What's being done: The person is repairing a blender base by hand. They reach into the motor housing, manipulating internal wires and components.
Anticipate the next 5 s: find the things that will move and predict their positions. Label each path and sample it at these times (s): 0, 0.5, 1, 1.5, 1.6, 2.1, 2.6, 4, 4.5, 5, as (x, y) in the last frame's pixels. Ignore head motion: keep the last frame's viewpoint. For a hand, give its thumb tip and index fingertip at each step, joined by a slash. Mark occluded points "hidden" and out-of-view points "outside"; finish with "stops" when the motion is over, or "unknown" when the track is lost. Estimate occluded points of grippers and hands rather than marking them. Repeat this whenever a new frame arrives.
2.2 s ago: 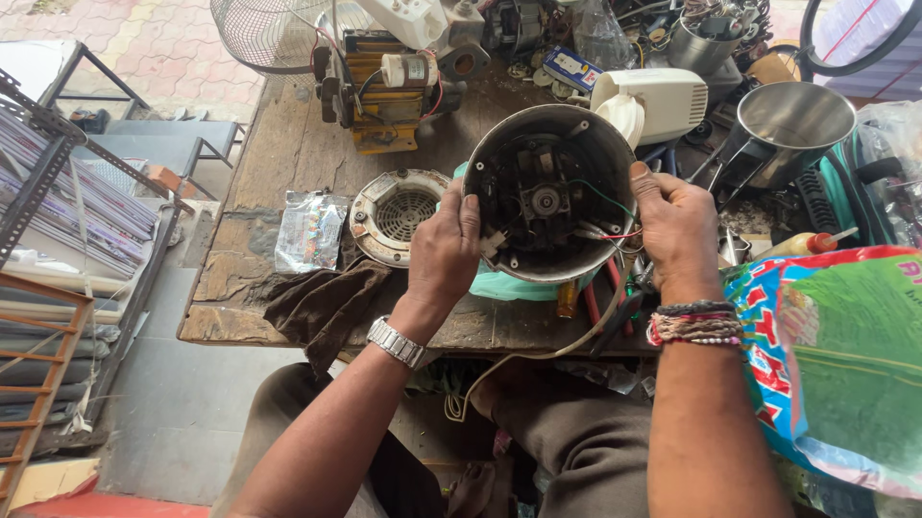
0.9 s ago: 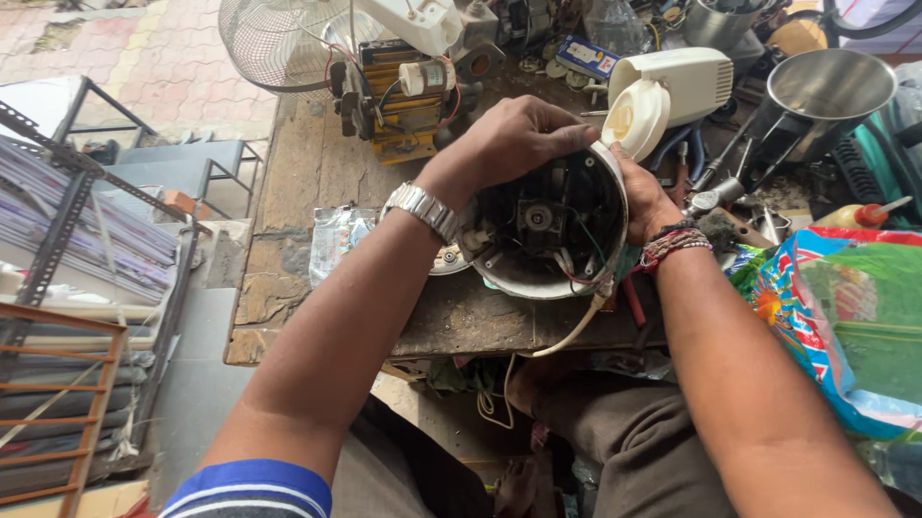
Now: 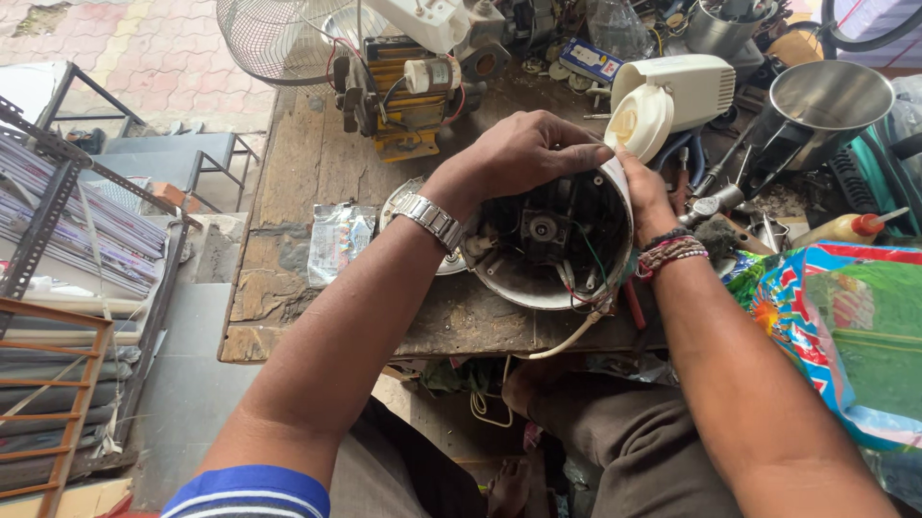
right hand: (621, 144)/(594, 152) (624, 139)/(600, 153) (626, 148)/(600, 161) (632, 142)/(600, 157) (630, 142)/(601, 171) (632, 142)/(614, 163) (632, 152)/(621, 154) (630, 157)/(613, 163) (612, 145)/(578, 162) (614, 146)/(578, 162)

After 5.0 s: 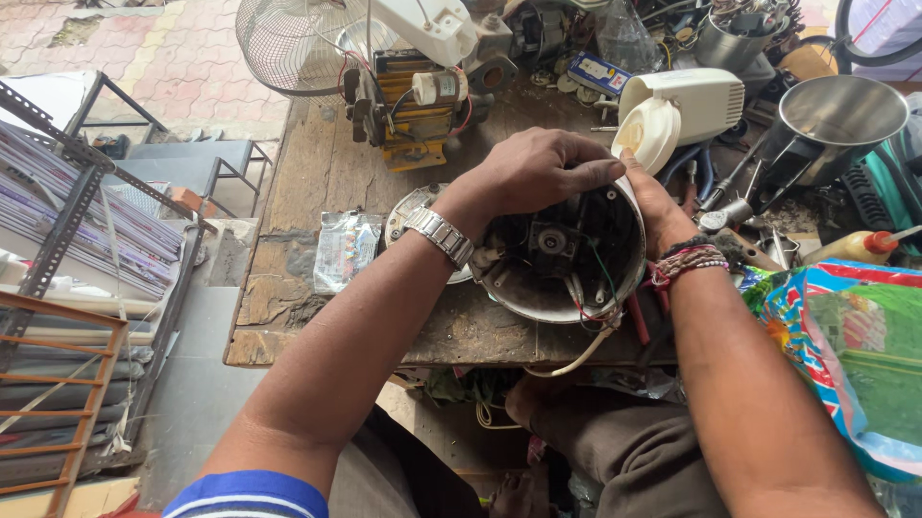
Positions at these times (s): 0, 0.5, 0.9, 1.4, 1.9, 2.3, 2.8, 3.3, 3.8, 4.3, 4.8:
right hand: (627, 153)/(590, 169) (623, 151)/(587, 166) (630, 147)/(591, 163) (631, 147)/(595, 164) (628, 154)/(597, 170) (637, 150)/(623, 168) (671, 135)/(635, 160) (688, 135)/(641, 167) (703, 136)/(641, 172) (700, 131)/(615, 161) (646, 144)/(591, 157)

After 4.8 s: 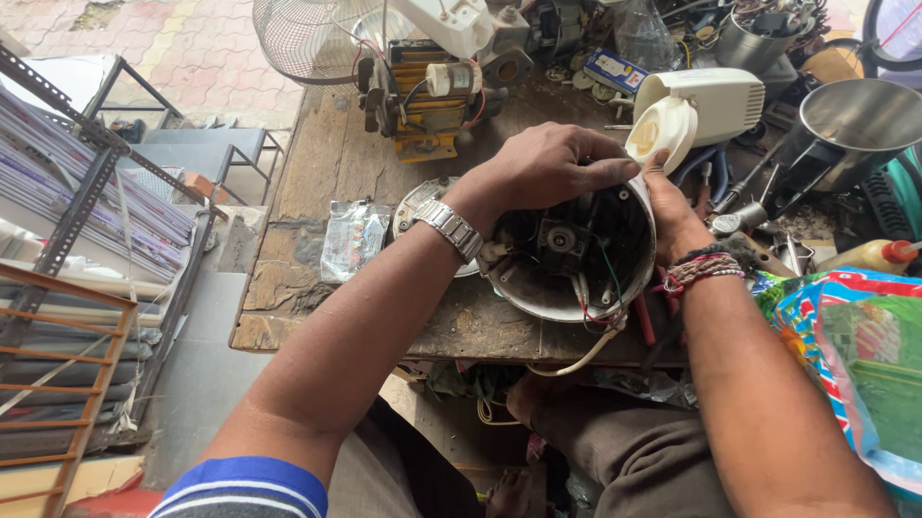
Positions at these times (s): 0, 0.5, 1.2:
right hand: (661, 145)/(603, 156) (658, 146)/(603, 159) (714, 137)/(638, 160)

